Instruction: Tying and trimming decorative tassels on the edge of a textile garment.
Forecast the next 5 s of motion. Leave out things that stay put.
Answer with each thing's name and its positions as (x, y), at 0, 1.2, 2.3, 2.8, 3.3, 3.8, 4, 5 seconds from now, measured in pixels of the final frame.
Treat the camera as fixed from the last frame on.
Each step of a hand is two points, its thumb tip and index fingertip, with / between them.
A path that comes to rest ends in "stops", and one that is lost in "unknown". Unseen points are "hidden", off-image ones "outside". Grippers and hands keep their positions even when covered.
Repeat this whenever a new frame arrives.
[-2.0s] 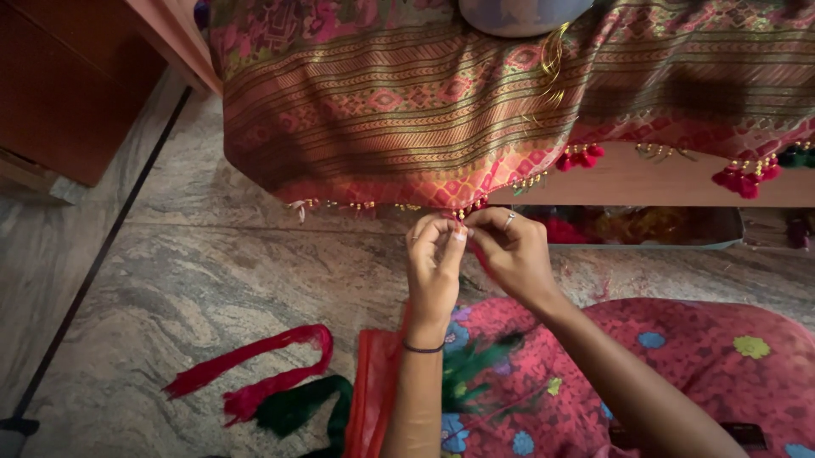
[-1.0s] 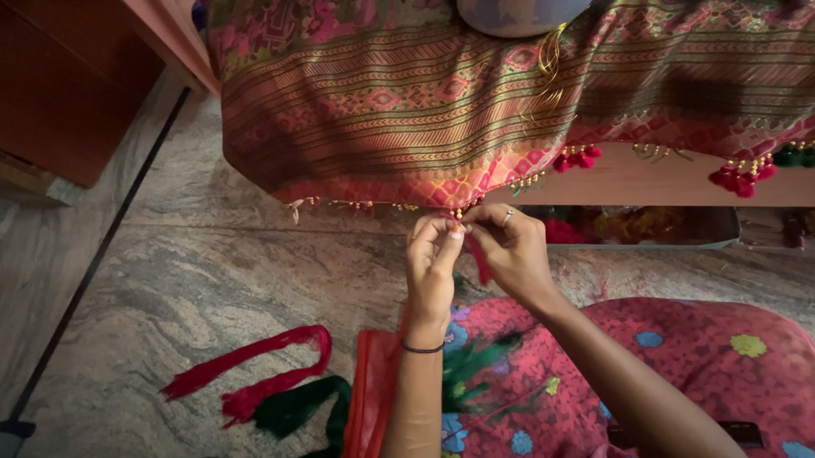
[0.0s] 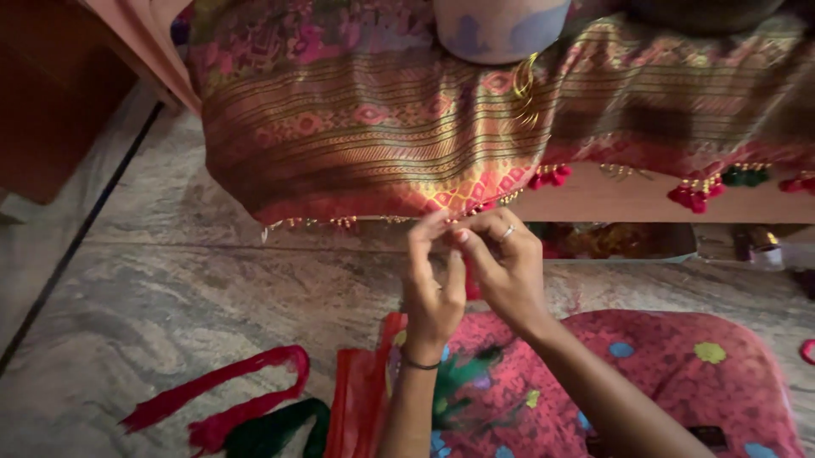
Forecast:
red silk thread bundle (tassel): (471, 280) (473, 286) (471, 170) (475, 141) (538, 302) (469, 315) (471, 318) (475, 282)
left hand: (452, 244)/(438, 216) (460, 224)/(470, 205) (461, 231)/(478, 234) (459, 235)/(475, 223) (461, 256)/(450, 243) (455, 250)/(443, 254) (453, 251)/(439, 256) (434, 242)/(438, 243)
right hand: (463, 233)/(461, 229) (460, 192)/(452, 179) unknown

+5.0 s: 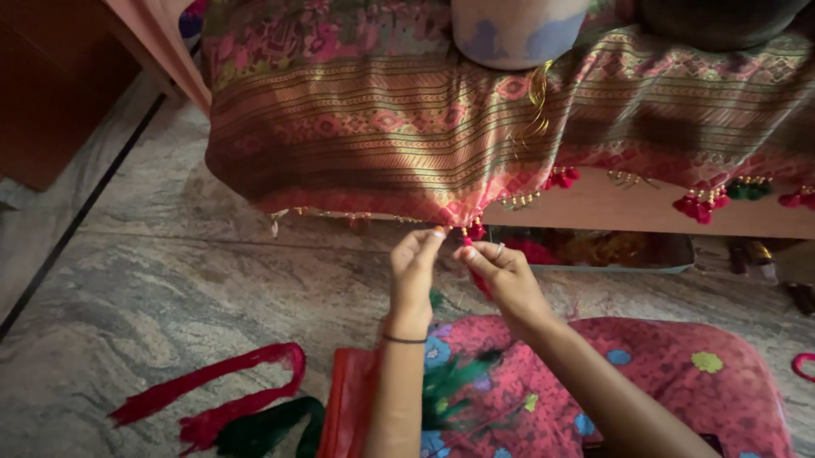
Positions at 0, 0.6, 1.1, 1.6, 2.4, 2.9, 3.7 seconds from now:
left hand: (440, 235)/(444, 236) (461, 242)/(459, 240) (458, 238)/(456, 236) (454, 233)/(466, 236) (457, 236)/(469, 235) (453, 242)/(467, 239) (457, 238)/(458, 224)
right hand: (469, 255)/(457, 256) (468, 251)/(457, 262) (467, 254)/(453, 253) (472, 253)/(459, 256) (502, 279)/(487, 291) (484, 297)/(476, 308) (479, 247)/(467, 252)

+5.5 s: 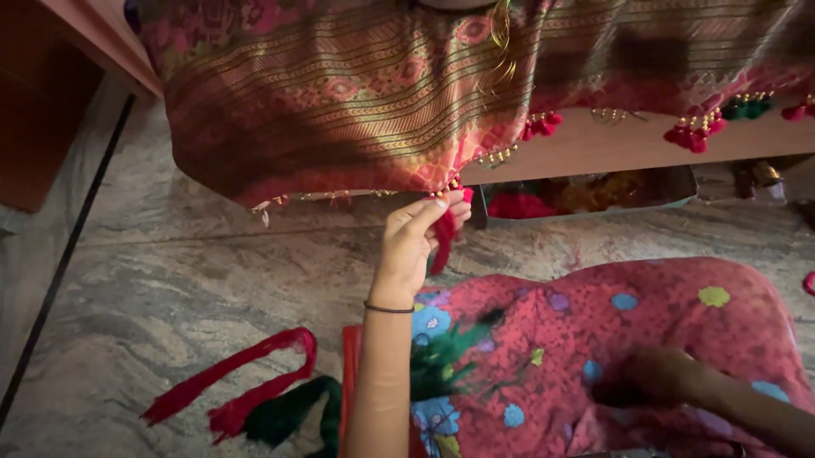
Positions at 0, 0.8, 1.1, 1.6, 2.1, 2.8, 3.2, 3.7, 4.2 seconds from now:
red silk thread bundle (tassel): (443, 238) (442, 235) (445, 230) (447, 235) (452, 232) (450, 228) (442, 236) (446, 258) (453, 240)
dark plastic comb: (624, 393) (546, 192) (578, 237) (485, 195) (491, 235) (539, 223) (590, 345) (532, 342) (532, 342)
left hand: (438, 202)/(456, 196) (432, 195)/(449, 189) (435, 192)/(452, 187) (434, 194)/(453, 192) (433, 194)/(452, 192) (443, 198)/(456, 195) (439, 212)/(454, 210) (441, 224)/(450, 223) (440, 215)/(452, 210)
right hand: (609, 396)/(613, 385) (566, 212)/(557, 210) (588, 210)/(561, 209) (511, 201)/(473, 187) (529, 226)/(497, 220) (506, 219)/(485, 214) (562, 310)/(563, 313) (438, 202)/(425, 209) (449, 227)/(437, 234)

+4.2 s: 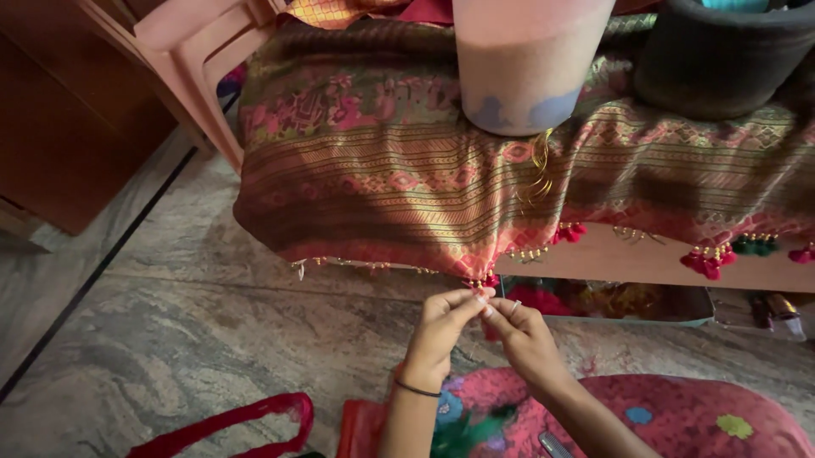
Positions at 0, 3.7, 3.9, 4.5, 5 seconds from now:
red silk thread bundle (tassel): (489, 323) (489, 318) (489, 315) (474, 313) (464, 297)
left hand: (480, 298)/(491, 294) (483, 283)/(491, 288) (482, 282)/(494, 283) (473, 283)/(484, 282) (472, 289)/(474, 286)
right hand: (486, 310)/(473, 315) outside (507, 292)/(513, 290) (488, 282)/(488, 274) (446, 273)/(448, 266)

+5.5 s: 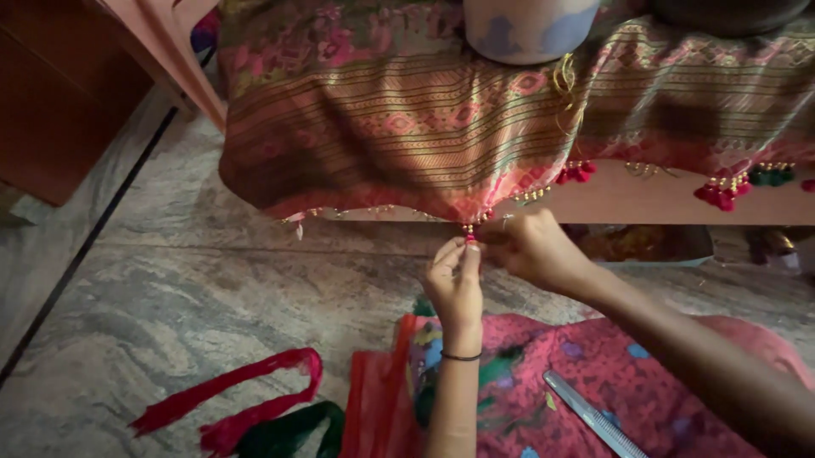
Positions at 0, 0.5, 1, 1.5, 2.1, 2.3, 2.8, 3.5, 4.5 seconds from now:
red silk thread bundle (tassel): (471, 240) (465, 244) (474, 246) (471, 252) (471, 244) (471, 248) (476, 271) (480, 289) (490, 282)
right hand: (491, 246)/(483, 232) (484, 247)/(475, 240) (493, 243)/(480, 229) (479, 246)/(473, 235) (483, 256)/(478, 241) (489, 257)/(484, 248) (507, 243)/(496, 231) (486, 238)/(483, 244) (499, 240)/(502, 234)

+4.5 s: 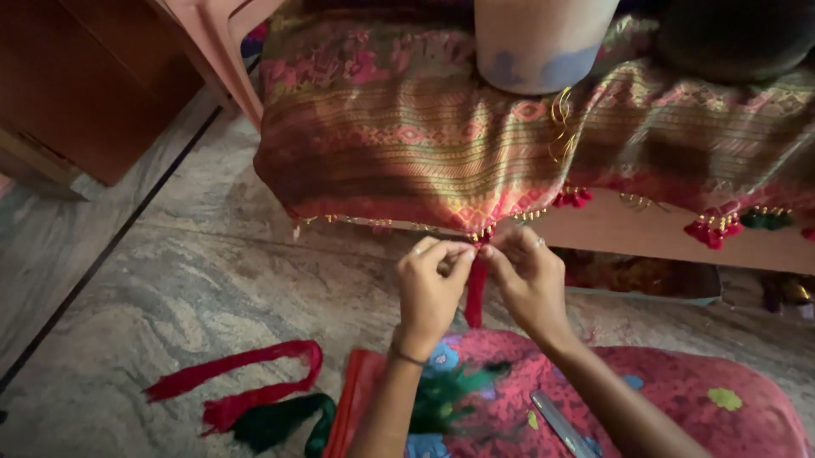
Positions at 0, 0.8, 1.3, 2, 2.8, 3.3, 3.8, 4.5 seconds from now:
red silk thread bundle (tassel): (476, 286) (475, 278) (476, 271) (473, 275) (471, 273) (468, 270) (484, 284) (482, 262)
left hand: (472, 252)/(469, 248) (462, 246)/(468, 249) (451, 239)/(446, 238) (461, 239)/(459, 236) (462, 240)/(456, 234) (444, 235)/(440, 240) (470, 234)/(475, 256) (470, 239)/(468, 236)
right hand: (489, 248)/(493, 243) (487, 250)/(487, 248) (495, 248)/(493, 249) (479, 237)/(486, 218) (475, 242)/(471, 236) (493, 229)/(491, 228) (494, 227)/(490, 230) (500, 252)/(499, 250)

